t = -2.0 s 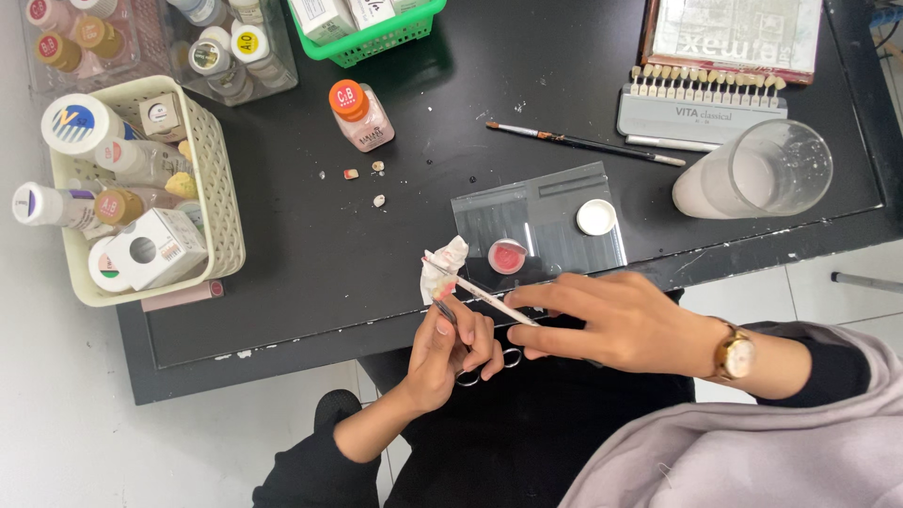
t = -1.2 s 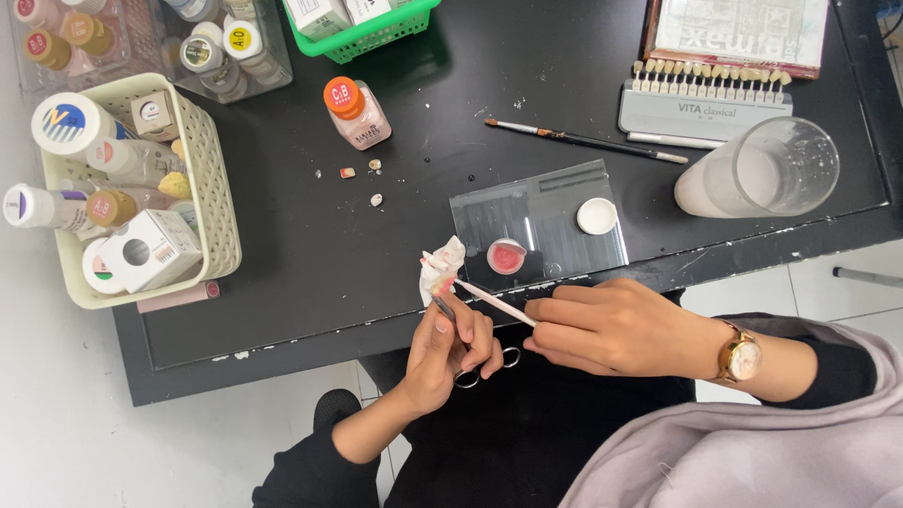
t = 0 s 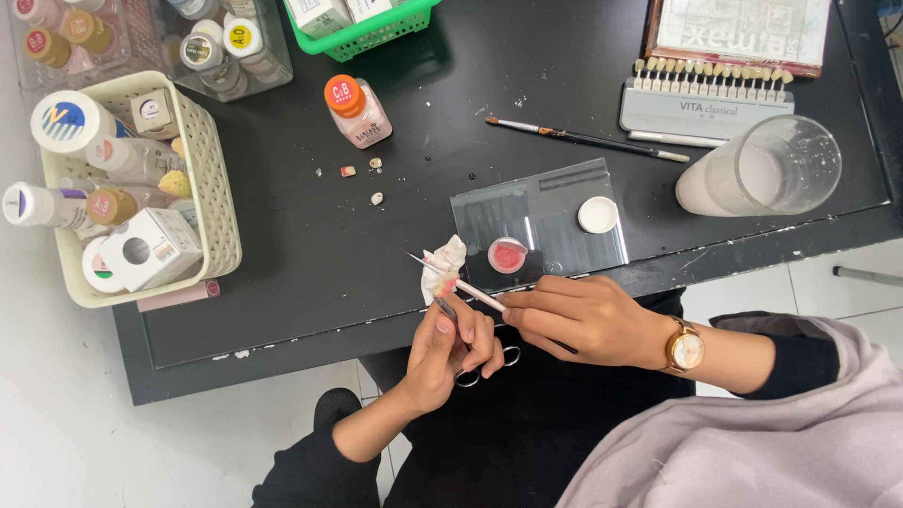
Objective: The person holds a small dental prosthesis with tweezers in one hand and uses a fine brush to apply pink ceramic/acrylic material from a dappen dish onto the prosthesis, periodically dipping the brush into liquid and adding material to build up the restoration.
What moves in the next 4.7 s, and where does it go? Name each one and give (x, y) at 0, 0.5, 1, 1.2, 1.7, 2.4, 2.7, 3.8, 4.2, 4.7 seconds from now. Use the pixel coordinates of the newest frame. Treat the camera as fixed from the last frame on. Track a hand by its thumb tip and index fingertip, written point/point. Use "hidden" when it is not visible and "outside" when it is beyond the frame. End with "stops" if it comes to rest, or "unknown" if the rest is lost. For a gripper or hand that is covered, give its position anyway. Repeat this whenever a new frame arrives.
white fine brush with black end: (494, 303) (516, 313) (583, 309) (678, 230) (592, 261) (640, 202) (638, 191) stops
metal forceps with ring handles: (463, 337) (463, 337) (462, 336) (474, 337) (494, 334) (500, 339) stops
small dental prosthesis with pink gum: (446, 285) (446, 286) (445, 284) (474, 281) (520, 297) (525, 306) stops
left hand: (439, 320)/(464, 335) (439, 320)/(465, 336) (439, 317)/(464, 334) (459, 320)/(484, 336) (495, 324)/(500, 352) (507, 334)/(507, 350) stops
right hand: (513, 326)/(510, 303) (532, 322)/(556, 321) (604, 305)/(616, 308) (729, 235)/(715, 232) (598, 264)/(587, 252) (587, 227)/(606, 218) (579, 226)/(598, 222) (570, 236)/(589, 231) stops

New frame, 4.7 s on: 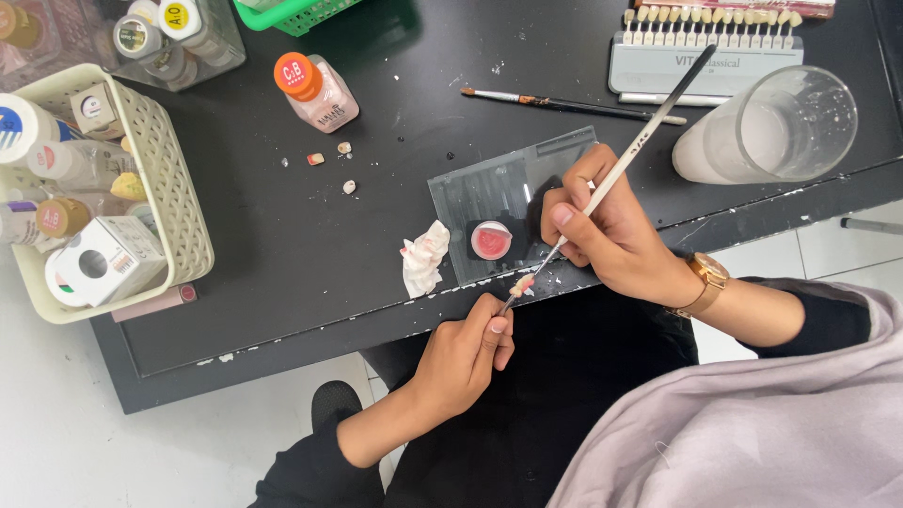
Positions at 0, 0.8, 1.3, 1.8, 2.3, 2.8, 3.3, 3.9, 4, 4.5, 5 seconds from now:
white fine brush with black end: (625, 161) (625, 160) (624, 160) (625, 161) (624, 160) (634, 154) (637, 165) (654, 181) (648, 183) stops
small round dish of pink paste: (491, 240) (491, 240) (491, 240) (491, 240) (491, 240) (491, 240) (491, 240) (491, 240) (491, 240) (491, 240) (490, 220)

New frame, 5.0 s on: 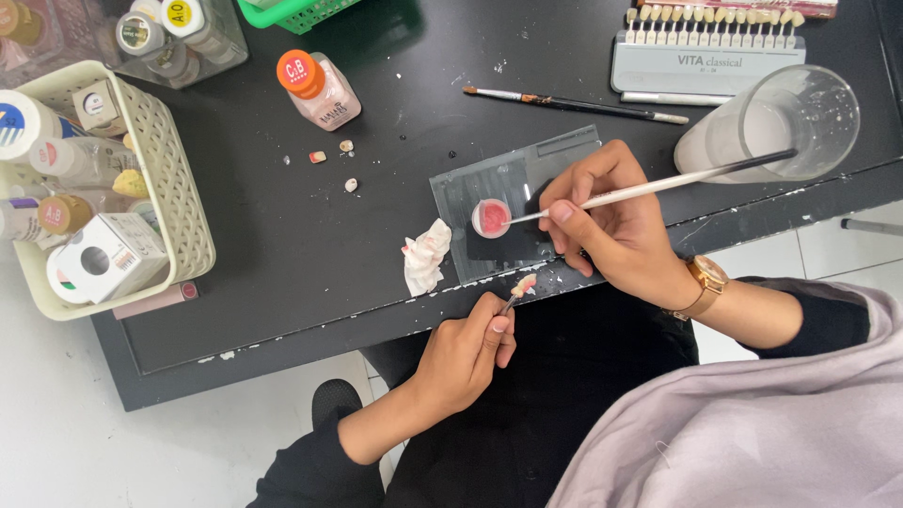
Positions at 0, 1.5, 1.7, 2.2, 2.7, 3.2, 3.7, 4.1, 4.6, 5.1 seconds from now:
white fine brush with black end: (649, 188) (658, 198) (667, 196) (654, 180) (652, 181) (651, 180) (653, 177) (657, 171) (658, 183) (668, 185)
right hand: (558, 208)/(581, 193) (561, 211)/(588, 199) (571, 205)/(600, 198) (572, 224)/(597, 214) (571, 227)/(596, 217) (572, 229)/(596, 219) (572, 226)/(596, 217) (575, 214)/(604, 207) (570, 196)/(594, 189) (573, 197)/(599, 190)

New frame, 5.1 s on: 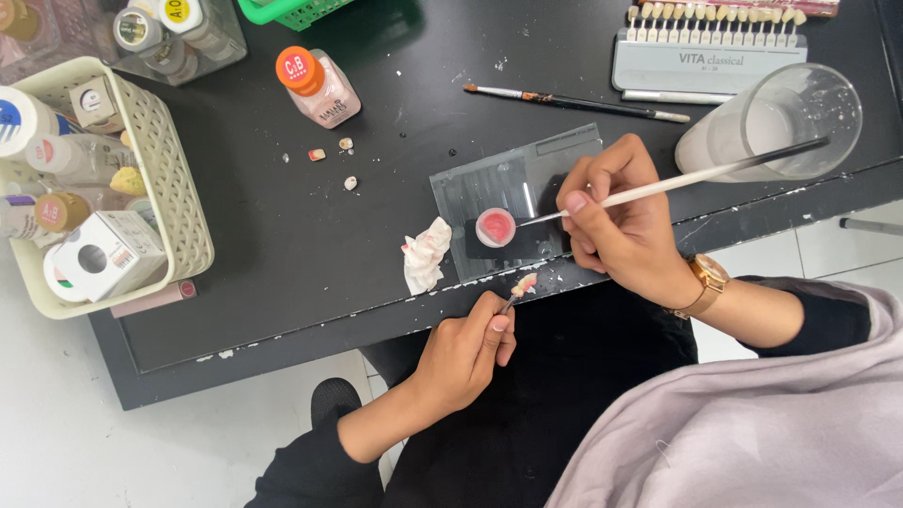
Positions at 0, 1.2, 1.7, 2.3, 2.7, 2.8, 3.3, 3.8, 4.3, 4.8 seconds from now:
white fine brush with black end: (669, 183) (657, 188) (656, 186) (658, 186) (662, 181) (657, 189) (661, 180) (656, 194) (647, 192) (648, 187)
right hand: (573, 195)/(600, 189) (569, 234)/(593, 227) (570, 233)/(594, 225) (571, 231)/(596, 223) (580, 221)/(590, 208) (576, 224)/(570, 212) (566, 252)/(566, 255) (558, 262)/(558, 262) stops

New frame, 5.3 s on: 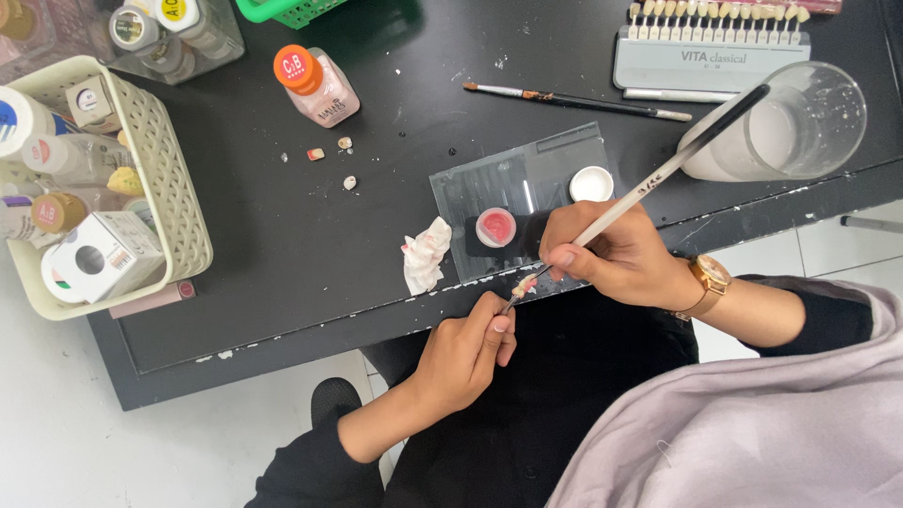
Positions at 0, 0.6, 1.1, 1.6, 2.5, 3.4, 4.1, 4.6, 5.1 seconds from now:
white fine brush with black end: (650, 183) (655, 179) (649, 181) (652, 180) (651, 189) (671, 166) (688, 175) (659, 181) (655, 187)
right hand: (560, 256)/(554, 257) (563, 250)/(564, 256) (558, 254)/(556, 257) (561, 250)/(561, 256) (556, 258)/(555, 263) (577, 213)/(566, 215) (579, 215)/(569, 227) (565, 252)/(567, 265) (560, 255)/(560, 266)

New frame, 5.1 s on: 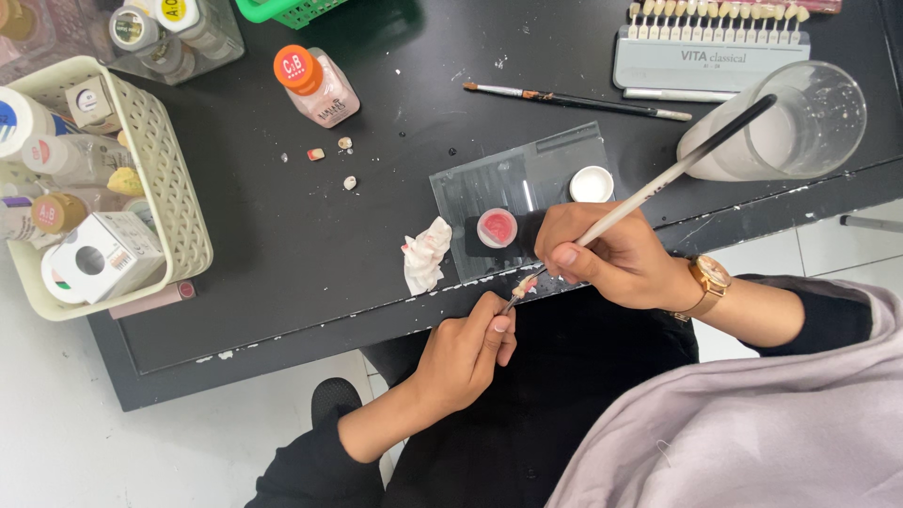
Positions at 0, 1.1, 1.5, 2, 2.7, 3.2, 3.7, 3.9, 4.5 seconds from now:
white fine brush with black end: (655, 186) (669, 180) (652, 183) (655, 185) (658, 182) (678, 182) (663, 186) (669, 182) (660, 185)

